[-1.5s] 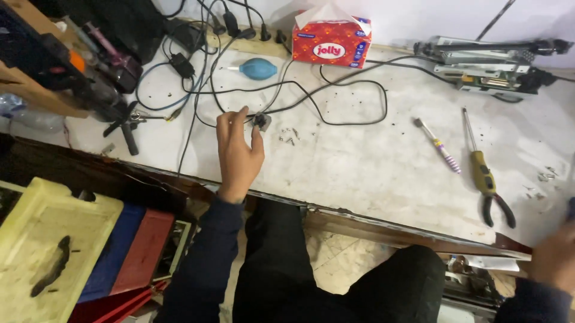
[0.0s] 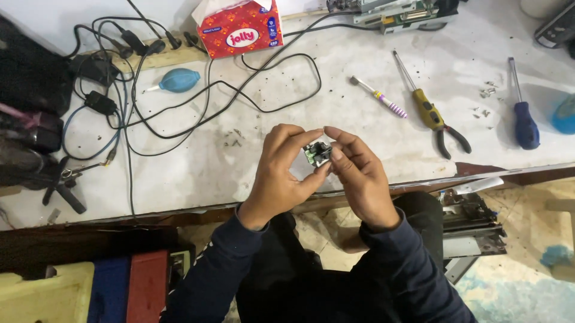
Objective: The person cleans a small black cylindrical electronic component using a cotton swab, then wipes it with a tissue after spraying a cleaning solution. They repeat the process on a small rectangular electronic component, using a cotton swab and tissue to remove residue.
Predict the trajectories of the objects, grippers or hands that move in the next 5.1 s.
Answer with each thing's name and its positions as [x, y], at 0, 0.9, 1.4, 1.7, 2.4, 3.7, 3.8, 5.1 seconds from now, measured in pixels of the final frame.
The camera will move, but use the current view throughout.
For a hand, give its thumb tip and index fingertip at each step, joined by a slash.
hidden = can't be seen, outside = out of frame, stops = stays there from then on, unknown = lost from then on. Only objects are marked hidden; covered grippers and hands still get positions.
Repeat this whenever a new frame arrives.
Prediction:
small black and gray electronic component: [317, 153] [331, 150] [325, 149] [320, 148] [309, 145] [306, 146] [305, 146] [308, 138]
white and purple striped toothbrush: [378, 96] [378, 96] [378, 96] [374, 98] [327, 150] [324, 149] [329, 149] [374, 142]
left hand: [326, 162]/[322, 131] [335, 160]/[340, 135] [335, 157]/[335, 133] [333, 155]/[328, 133] [322, 147]/[308, 135] [319, 147]/[302, 139] [317, 146]/[302, 137] [316, 146]/[313, 127]
right hand: [334, 152]/[329, 129] [371, 149]/[367, 154] [382, 126]/[383, 137] [377, 110]/[385, 99] [335, 170]/[328, 148] [333, 166]/[323, 153] [345, 164]/[335, 152] [377, 147]/[368, 134]

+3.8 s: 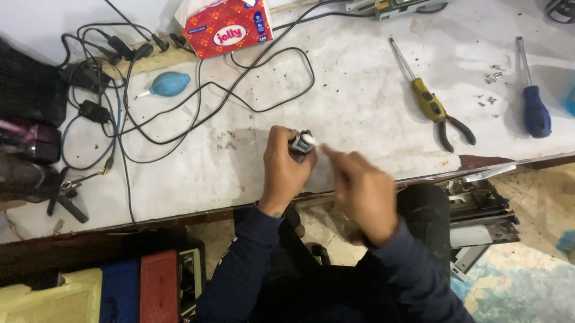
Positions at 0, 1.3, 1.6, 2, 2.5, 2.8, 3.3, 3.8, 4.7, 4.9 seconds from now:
white and purple striped toothbrush: [323, 149] [370, 138] [360, 130] [342, 146] [373, 130] [344, 148] [358, 124] [360, 113] [330, 139] [325, 144]
left hand: [311, 146]/[294, 138] [307, 147]/[305, 128] [306, 151]/[314, 126] [308, 150]/[313, 124] [306, 151]/[312, 124] [307, 151]/[314, 124] [299, 146]/[316, 135] [295, 142]/[313, 140] [315, 157]/[309, 116] [313, 152]/[307, 117]
right hand: [338, 164]/[328, 153] [372, 145]/[363, 132] [369, 136]/[356, 128] [352, 150]/[338, 145] [381, 136]/[368, 127] [353, 152]/[339, 147] [373, 130]/[358, 122] [373, 123]/[359, 116] [309, 150]/[314, 119] [324, 153]/[318, 122]

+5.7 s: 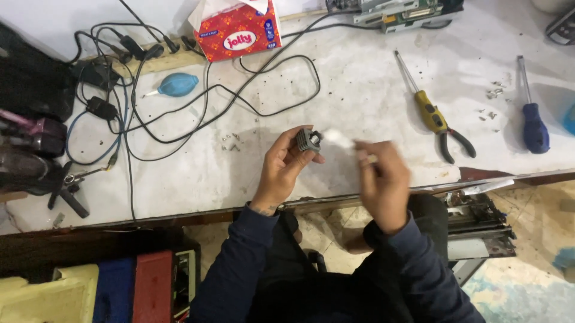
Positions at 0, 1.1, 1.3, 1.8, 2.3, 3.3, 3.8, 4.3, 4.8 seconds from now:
small black and gray electronic component: [308, 140] [310, 145] [310, 144] [306, 145] [306, 147] [305, 145] [321, 147] stops
white and purple striped toothbrush: [356, 148] [351, 153] [365, 143] [342, 160] [335, 154] [370, 147] stops
white tissue: [217, 8] [217, 8] [217, 8] [217, 8] [217, 8] [217, 8] [217, 8] [217, 8] [263, 90]
left hand: [311, 153]/[309, 127] [318, 156]/[309, 148] [319, 155]/[309, 150] [312, 149]/[299, 155] [313, 151]/[297, 159] [301, 140]/[304, 149] [327, 139]/[309, 152] [272, 54]/[251, 8] outside
right hand: [361, 151]/[354, 146] [354, 151]/[346, 147] [369, 143]/[364, 141] [346, 162]/[342, 158] [336, 154]/[332, 152] outside [490, 213]/[490, 213] [361, 250]/[359, 255] [357, 241]/[353, 236]

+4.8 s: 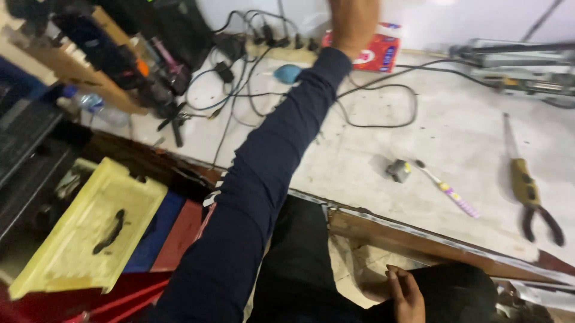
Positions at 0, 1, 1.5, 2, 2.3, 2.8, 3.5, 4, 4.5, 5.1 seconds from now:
white tissue: [404, 108] [403, 232] [348, 185] [373, 196] [424, 243] [410, 212] [411, 215] [419, 207] [434, 214] [340, 181]
spray bottle of blue cleaner: outside outside outside outside [442, 302] [439, 276] [429, 270] [442, 264] [568, 291] outside
left hand: outside/[385, 5] [385, 218]/[401, 223] [327, 177]/[337, 157] [361, 207]/[361, 200] [403, 235]/[396, 249] [390, 223]/[393, 221] [396, 218]/[406, 208] [400, 211]/[410, 204] [401, 214]/[411, 200] [319, 181]/[315, 170]
right hand: [391, 272]/[388, 267] [486, 290]/[481, 280] unknown

